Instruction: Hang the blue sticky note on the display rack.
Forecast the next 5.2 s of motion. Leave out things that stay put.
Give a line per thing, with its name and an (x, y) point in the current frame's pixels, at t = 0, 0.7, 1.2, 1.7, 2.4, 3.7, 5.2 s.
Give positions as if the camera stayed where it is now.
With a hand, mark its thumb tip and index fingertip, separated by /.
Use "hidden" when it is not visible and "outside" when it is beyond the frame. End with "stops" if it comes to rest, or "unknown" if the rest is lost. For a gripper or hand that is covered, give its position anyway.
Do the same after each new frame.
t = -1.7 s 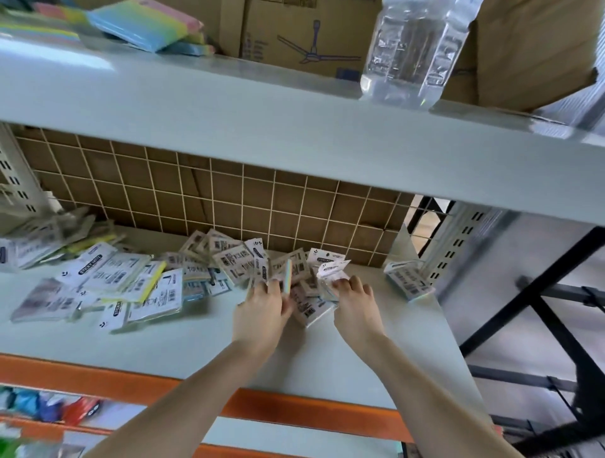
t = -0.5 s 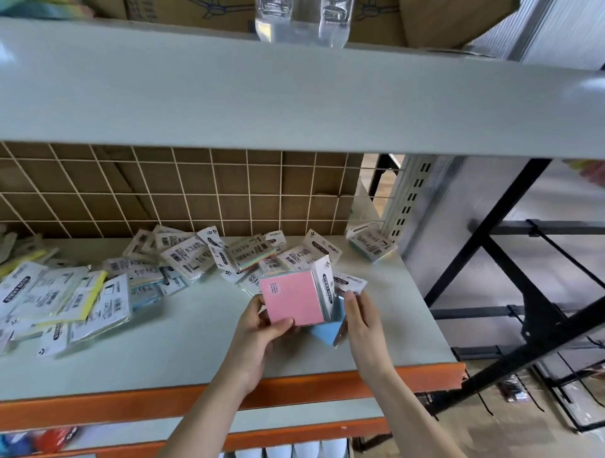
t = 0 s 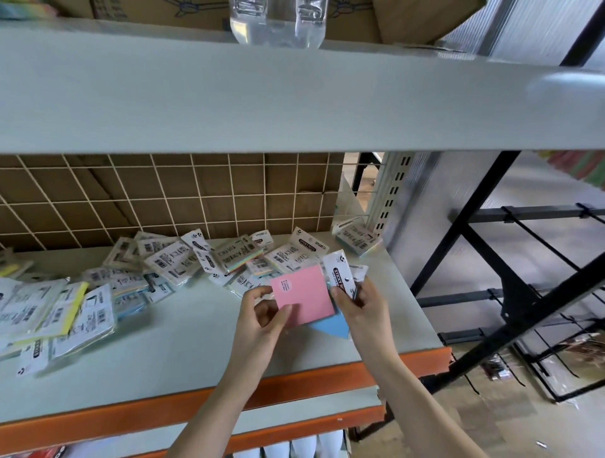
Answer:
pink sticky note pack: (308, 293) (441, 300) (581, 346) outside outside outside outside
blue sticky note pack: (337, 317) (487, 297) outside outside outside outside outside
left hand: (291, 303)/(276, 287) (455, 280)/(446, 288) outside/(593, 323) outside outside outside outside
right hand: (333, 287)/(333, 283) (470, 273)/(473, 269) outside outside outside outside outside

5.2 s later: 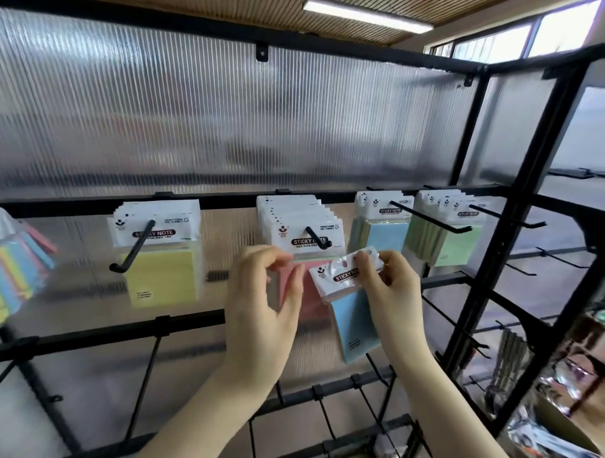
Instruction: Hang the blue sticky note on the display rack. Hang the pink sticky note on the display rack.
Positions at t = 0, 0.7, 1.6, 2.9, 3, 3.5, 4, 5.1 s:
blue sticky note pack: (354, 306) (419, 287) (393, 267) (349, 236) (349, 236) (349, 236) (349, 236) hidden
left hand: (298, 263)/(288, 252) (454, 252)/(431, 239) (425, 231)/(423, 224) (356, 284)/(353, 293) (354, 303)/(352, 306) (261, 365)/(260, 358) outside unknown
right hand: (361, 252)/(362, 270) (492, 244)/(488, 258) (459, 222)/(458, 230) (380, 280)/(379, 274) (376, 291)/(375, 289) (279, 347)/(276, 349) outside outside

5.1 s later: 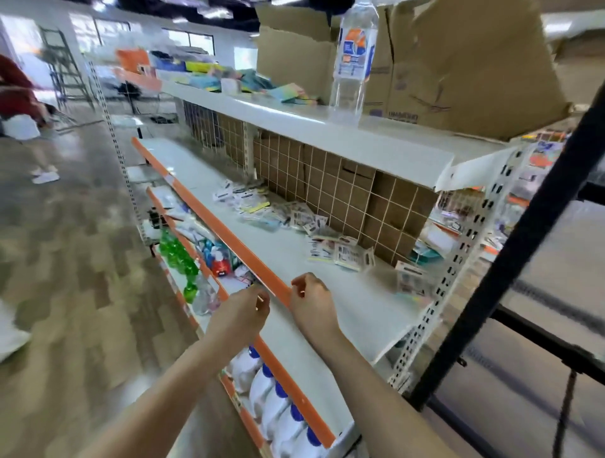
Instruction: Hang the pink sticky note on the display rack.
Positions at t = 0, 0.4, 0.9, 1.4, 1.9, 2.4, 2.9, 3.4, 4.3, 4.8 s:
green sticky note pack: hidden hidden (247, 206) (251, 209) (253, 205) (272, 222) (298, 219) (324, 231) (371, 343) outside
pink sticky note pack: hidden hidden (316, 222) (319, 228) (309, 237) (304, 232) (313, 259) (319, 267) (376, 427) outside
left hand: (260, 298)/(267, 297) (255, 265)/(260, 264) (262, 228)/(269, 222) (261, 236)/(259, 222) (258, 216)/(257, 211) (268, 212)/(268, 211) (290, 234)/(297, 224) (315, 250)/(322, 244) (398, 318)/(398, 326) outside
right hand: (298, 285)/(294, 282) (285, 264)/(282, 259) (296, 237)/(302, 229) (306, 242)/(319, 236) (309, 243)/(311, 239) (321, 228)/(319, 224) (333, 241)/(327, 241) (347, 241)/(341, 243) (439, 361)/(430, 377) outside

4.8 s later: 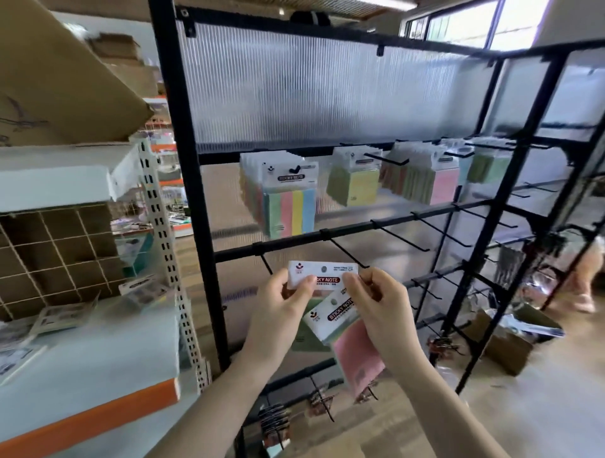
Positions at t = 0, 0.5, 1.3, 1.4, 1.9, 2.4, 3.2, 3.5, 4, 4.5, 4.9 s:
green sticky note pack: (312, 304) (374, 234) (481, 195) (494, 192) (532, 182) (541, 163) (517, 160) (499, 165) stops
pink sticky note pack: (352, 342) (402, 262) (493, 217) (507, 212) (548, 202) (550, 182) (531, 180) (512, 181) (520, 184) (532, 193) (514, 182)
left hand: (314, 275)/(319, 280) (375, 207)/(380, 215) (494, 175)/(492, 183) (505, 172)/(504, 179) (535, 166)/(535, 169) (549, 145)/(540, 155) (523, 146)/(519, 143) (497, 152)/(496, 151) (488, 162)/(486, 169) (524, 177)/(525, 183) (504, 158)/(509, 167)
right hand: (344, 274)/(350, 294) (398, 214)/(397, 227) (497, 183)/(496, 190) (510, 178)/(510, 186) (549, 166)/(547, 175) (561, 149)/(555, 158) (528, 151)/(529, 152) (508, 154)/(515, 155) (523, 154)/(530, 164) (518, 165)/(520, 176) (492, 161)/(499, 166)

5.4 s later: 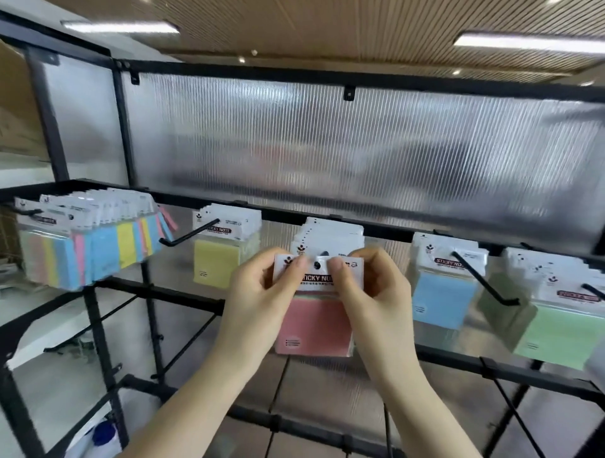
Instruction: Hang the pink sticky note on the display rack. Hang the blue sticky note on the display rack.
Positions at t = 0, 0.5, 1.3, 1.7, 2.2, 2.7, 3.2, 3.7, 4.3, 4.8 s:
pink sticky note pack: (317, 310) (312, 318) (310, 321) (316, 317) (316, 317) (318, 302) (319, 298) (323, 298) (323, 298) hidden
left hand: (309, 256)/(294, 275) (313, 257)/(307, 281) (308, 263)/(307, 281) (314, 264)/(309, 281) (312, 264)/(309, 278) (296, 271)/(284, 257) (294, 273)/(297, 273) (244, 337)/(254, 332) (89, 433)/(104, 424) outside
right hand: (331, 257)/(337, 270) (330, 264)/(340, 277) (330, 266)/(341, 285) (337, 269)/(345, 285) (332, 267)/(342, 283) (338, 272)/(363, 255) (345, 277)/(354, 266) (340, 340)/(335, 339) (180, 384)/(169, 394) outside

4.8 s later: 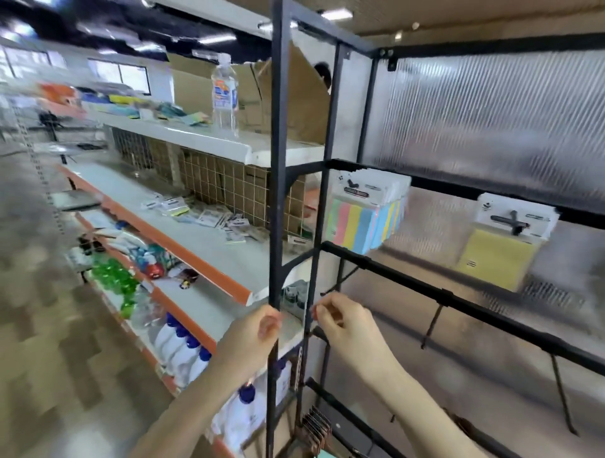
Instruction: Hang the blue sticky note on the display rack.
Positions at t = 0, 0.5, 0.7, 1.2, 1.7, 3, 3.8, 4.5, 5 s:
blue sticky note pack: hidden hidden hidden (243, 233) (243, 233) (222, 241) (215, 235) (221, 233) (229, 254)
blue sticky note pack: hidden hidden hidden (236, 240) (236, 240) (232, 240) (225, 233) (228, 237) (213, 246)
left hand: (281, 325)/(287, 318) (171, 287)/(180, 284) (163, 281)/(171, 276) (171, 242)/(174, 240) (191, 228)/(196, 226) (202, 236)/(201, 235) (195, 226)/(197, 223) (203, 200)/(202, 205) (206, 214)/(207, 221)
right hand: (318, 307)/(312, 315) (207, 268)/(203, 272) (202, 261)/(199, 264) (207, 237)/(207, 237) (221, 234)/(230, 231) (212, 246)/(218, 244) (213, 234)/(212, 232) (233, 216)/(234, 216) (219, 223)/(216, 230)

